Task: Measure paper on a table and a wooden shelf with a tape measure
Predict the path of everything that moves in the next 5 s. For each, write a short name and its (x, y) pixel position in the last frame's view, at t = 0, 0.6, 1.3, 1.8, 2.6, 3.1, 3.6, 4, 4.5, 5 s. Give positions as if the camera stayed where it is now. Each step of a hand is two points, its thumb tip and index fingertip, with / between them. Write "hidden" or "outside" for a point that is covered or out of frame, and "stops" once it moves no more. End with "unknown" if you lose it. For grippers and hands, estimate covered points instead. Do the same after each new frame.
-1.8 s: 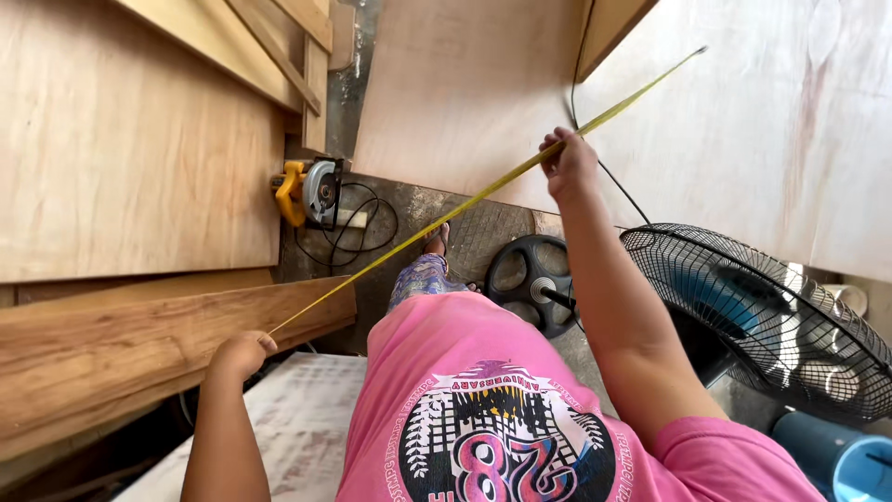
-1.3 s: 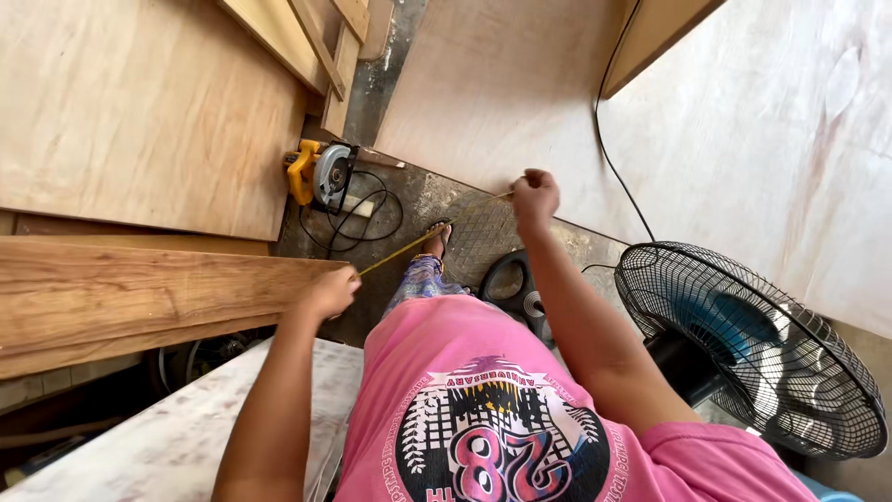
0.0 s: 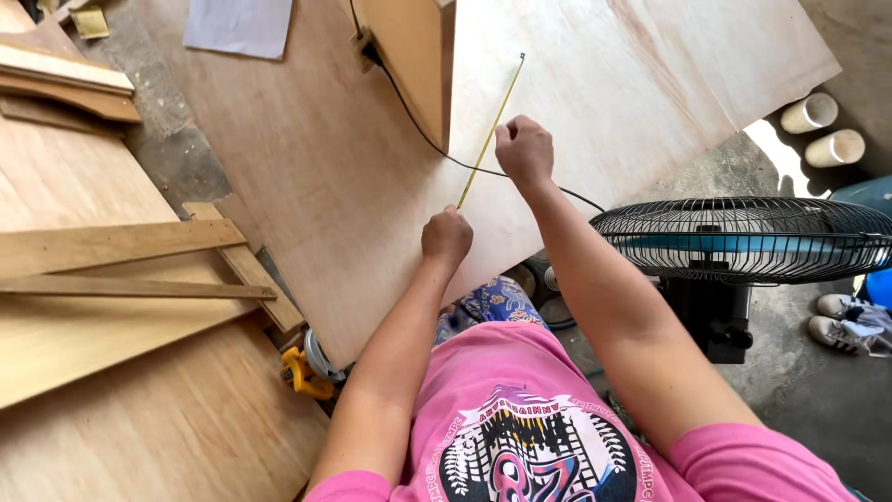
yellow and black tape measure: (450, 223) (441, 263) (445, 233) (459, 207) (463, 199) (447, 215) (447, 209) (446, 208) (443, 218) (419, 246)
left hand: (453, 215)/(457, 223) (450, 241)/(448, 255) (454, 215)/(454, 233) (463, 187)/(461, 204) (468, 185)/(464, 199) (452, 194)/(451, 211) (450, 190)/(451, 203) (449, 193)/(448, 204) (450, 203)/(448, 214) (432, 234)/(429, 241)
right hand: (496, 131)/(497, 136) (489, 79)/(492, 84) (486, 34)/(489, 42) (476, 92)/(480, 104) (467, 84)/(473, 88) (454, 91)/(461, 95) (450, 89)/(460, 90) (447, 84)/(460, 88) (481, 74)/(491, 68) (543, 61)/(541, 61)

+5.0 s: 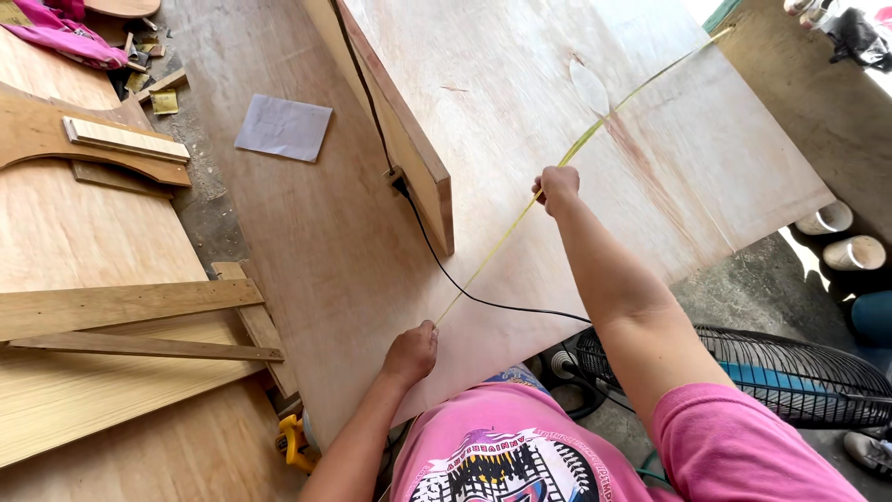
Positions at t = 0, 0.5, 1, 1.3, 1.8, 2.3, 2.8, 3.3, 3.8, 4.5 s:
yellow and black tape measure: (422, 340) (416, 356) (394, 374) (385, 435) outside outside outside outside outside outside
left hand: (435, 333)/(432, 338) (426, 348)/(423, 354) (399, 374)/(399, 353) (389, 402)/(394, 414) (524, 460)/(524, 449) (654, 470)/(675, 457) outside outside outside outside
right hand: (549, 177)/(547, 176) (502, 223)/(509, 215) (487, 268)/(494, 259) (486, 342)/(483, 327) (518, 427)/(504, 426) outside/(665, 458) outside outside outside outside

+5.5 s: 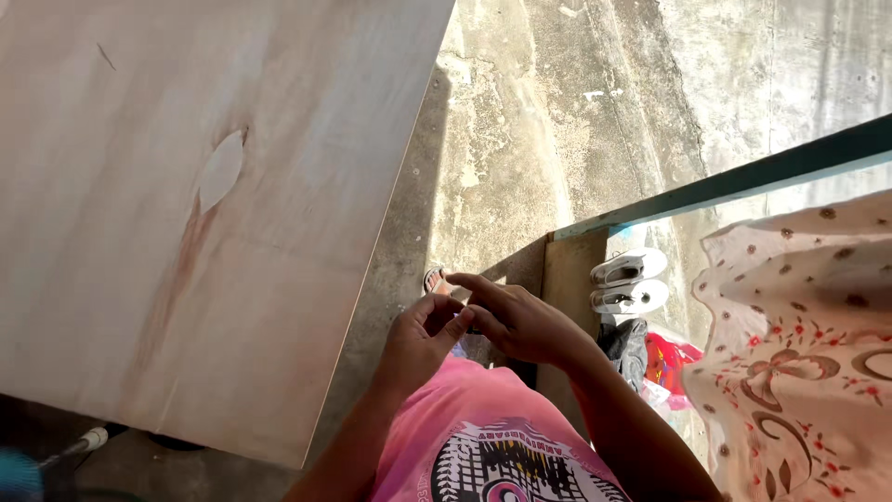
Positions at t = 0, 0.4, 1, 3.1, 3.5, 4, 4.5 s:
yellow and black tape measure: (479, 319) (646, 30) outside outside outside outside outside
left hand: (476, 313)/(469, 308) (548, 21)/(548, 16) outside outside outside outside outside
right hand: (473, 305)/(450, 276) (625, 68)/(608, 53) outside outside outside outside outside

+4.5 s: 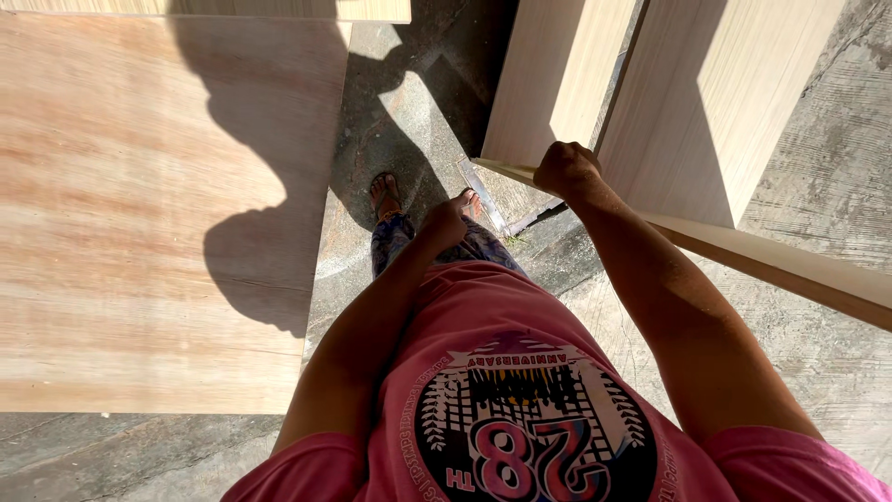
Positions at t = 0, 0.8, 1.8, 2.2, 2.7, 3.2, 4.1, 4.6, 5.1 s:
yellow and black tape measure: (553, 172) (557, 174) (639, 199) (644, 205) (644, 205) (643, 206) (637, 198) stops
left hand: (461, 219)/(469, 199) (454, 221)/(463, 202) (509, 230)/(524, 211) (504, 241)/(518, 222) (542, 222)/(558, 207) (561, 226)/(587, 189) (553, 227)/(585, 198) (539, 235)/(573, 196) (552, 236)/(579, 192)
right hand: (544, 174)/(553, 174) (547, 177)/(557, 177) (623, 199)/(625, 206) (627, 202)/(639, 211) (626, 204)/(635, 215) (627, 203)/(637, 220) (636, 193)/(642, 218) (637, 193)/(644, 218) (644, 195)/(647, 212)

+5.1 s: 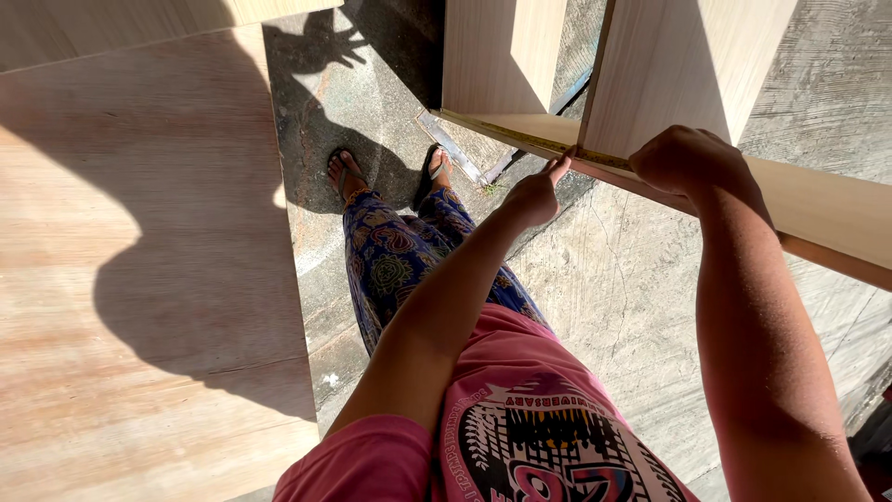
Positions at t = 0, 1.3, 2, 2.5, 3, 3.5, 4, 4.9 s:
yellow and black tape measure: (651, 165) (656, 162) (649, 158) (648, 156) (650, 162) (652, 162) (652, 160) (587, 185)
left hand: (547, 207)/(569, 150) (546, 190)/(574, 146) (550, 174)/(576, 143) (549, 177)/(571, 145) (548, 193)/(565, 153) (546, 194)/(564, 154) (545, 194)/(563, 153) (500, 161)/(497, 156)
right hand: (661, 165)/(664, 182) (669, 163)/(650, 178) (654, 164)/(651, 187) (654, 159)/(648, 185) (654, 165)/(650, 191) (652, 167)/(652, 191) (653, 166)/(656, 185) (582, 198)/(586, 209)

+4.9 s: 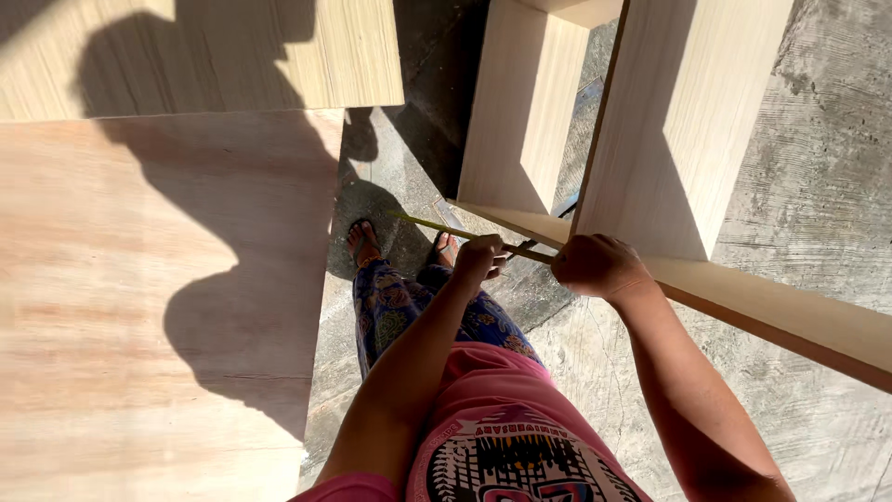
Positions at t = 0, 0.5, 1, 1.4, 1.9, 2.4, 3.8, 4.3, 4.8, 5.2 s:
yellow and black tape measure: (571, 264) (531, 292) (569, 286) (513, 276) (486, 376) (469, 483) outside outside hidden hidden
left hand: (500, 238)/(498, 236) (456, 256)/(453, 261) (492, 252)/(492, 255) (499, 250)/(495, 251) (497, 335)/(495, 338) (473, 464)/(471, 438) outside outside unknown
right hand: (565, 267)/(568, 279) (521, 309)/(535, 315) (569, 315)/(578, 315) (523, 305)/(518, 268) (502, 298)/(503, 250) (518, 223)/(543, 175) outside unknown

